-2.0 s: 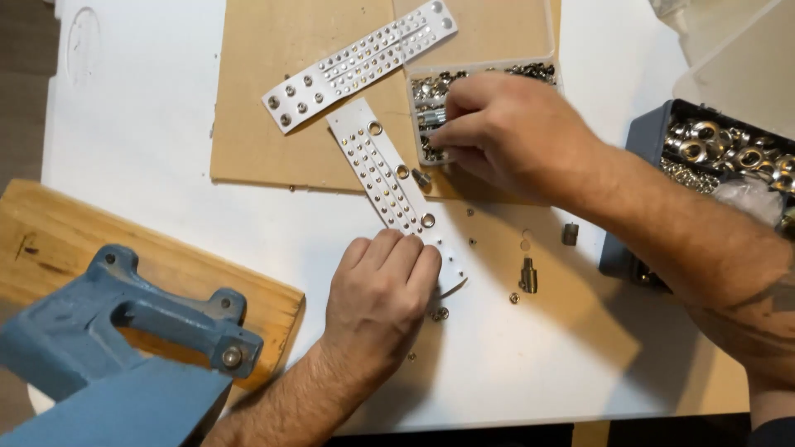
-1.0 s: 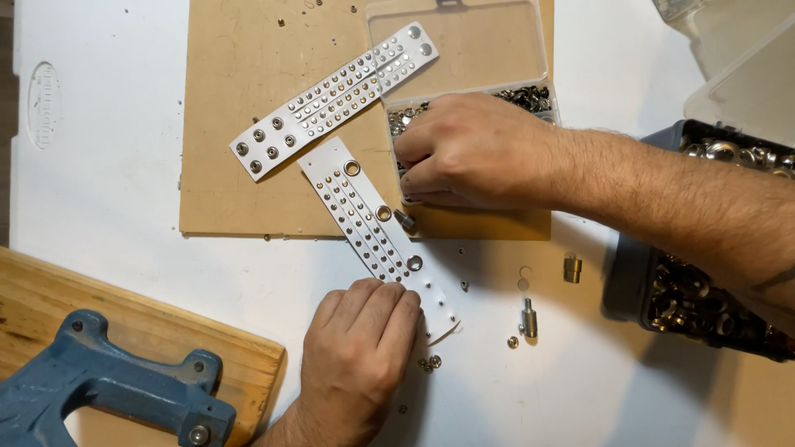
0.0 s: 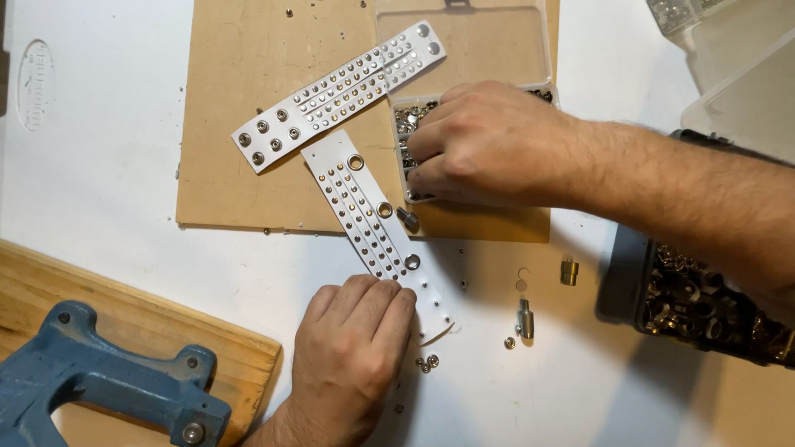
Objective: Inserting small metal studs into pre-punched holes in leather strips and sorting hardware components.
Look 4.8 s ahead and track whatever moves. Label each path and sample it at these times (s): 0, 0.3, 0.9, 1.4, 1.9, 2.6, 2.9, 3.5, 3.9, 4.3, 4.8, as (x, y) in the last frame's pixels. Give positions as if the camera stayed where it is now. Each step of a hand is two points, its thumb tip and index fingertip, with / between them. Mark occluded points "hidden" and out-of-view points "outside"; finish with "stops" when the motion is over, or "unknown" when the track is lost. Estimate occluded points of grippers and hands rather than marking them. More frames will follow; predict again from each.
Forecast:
small silver snap stud: hidden (422, 190) hidden hidden hidden hidden hidden hidden hidden hidden (418, 291)
left hand: (408, 295)/(402, 311) (408, 292)/(404, 303) (402, 293)/(401, 308) (396, 299)/(401, 310) (416, 301)/(406, 287) (408, 306)/(390, 315) (403, 305)/(389, 316) (405, 308)/(389, 316) (393, 306)/(385, 317) stops
right hand: (420, 176)/(449, 173) (437, 189)/(408, 190) (435, 213)/(437, 212) (487, 282)/(487, 276) (437, 285)/(442, 283) (435, 278)/(428, 280) (437, 267)/(432, 283) (442, 275)/(444, 271) (426, 281)/(439, 272) (419, 288)/(449, 279) (435, 285)/(438, 280)

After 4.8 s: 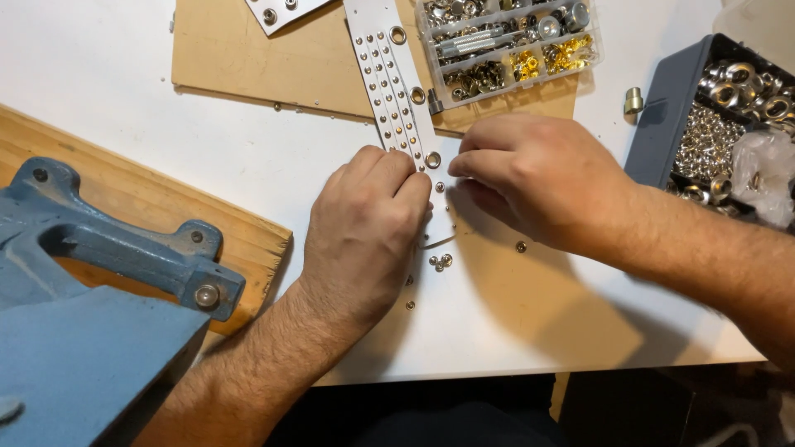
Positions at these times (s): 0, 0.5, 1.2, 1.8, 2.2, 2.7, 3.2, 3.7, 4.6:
small silver snap stud: hidden hidden hidden hidden hidden hidden hidden (482, 205) (500, 191)
right hand: (458, 178)/(460, 174) (432, 262)/(456, 258) (433, 262)/(448, 256) (453, 201)/(459, 203) (455, 203)/(466, 203) (419, 251)/(444, 252) (414, 256)/(429, 258) (476, 208)/(483, 207) (495, 197)/(502, 192)

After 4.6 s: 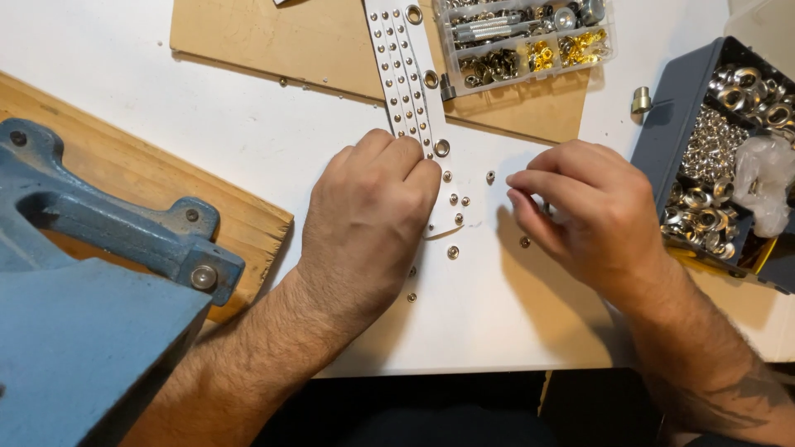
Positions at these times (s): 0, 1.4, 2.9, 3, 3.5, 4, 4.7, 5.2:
small silver snap stud: (509, 186) hidden hidden hidden (432, 208) stops
left hand: (413, 184)/(412, 198) (400, 171)/(393, 189) (393, 173)/(391, 191) (395, 174)/(391, 191) (395, 171)/(392, 190) (395, 173)/(395, 190) (395, 176)/(395, 192) (394, 174)/(400, 181)
right hand: (504, 191)/(512, 187) (423, 181)/(446, 189) (428, 207)/(436, 199) (426, 204)/(434, 198) (443, 183)/(446, 172) (433, 176)/(446, 178) (428, 180)/(441, 176) (550, 53)/(542, 47)

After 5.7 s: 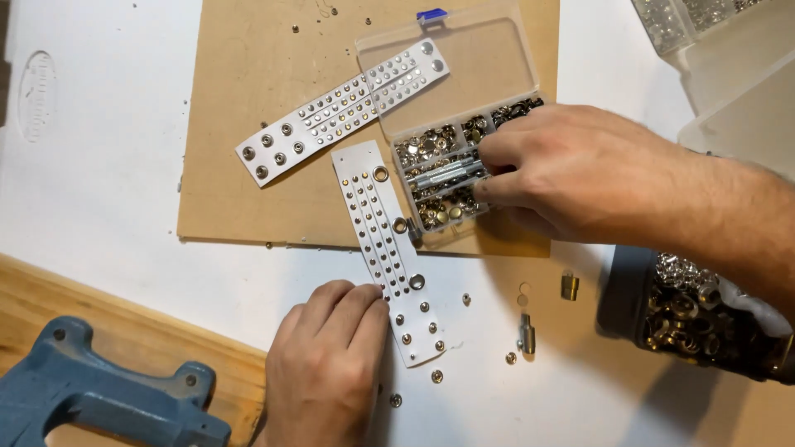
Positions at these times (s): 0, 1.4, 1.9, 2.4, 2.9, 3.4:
small silver snap stud: hidden hidden hidden (402, 337) (415, 355) (415, 355)
left hand: (371, 310)/(378, 304) (375, 300)/(381, 300) (370, 320)/(370, 329) (370, 317)/(373, 329) (355, 312)/(379, 322) outside
right hand: (490, 207)/(498, 197) (473, 195)/(491, 198) (409, 359)/(446, 352) (381, 368)/(429, 363) (482, 387)/(476, 386) outside

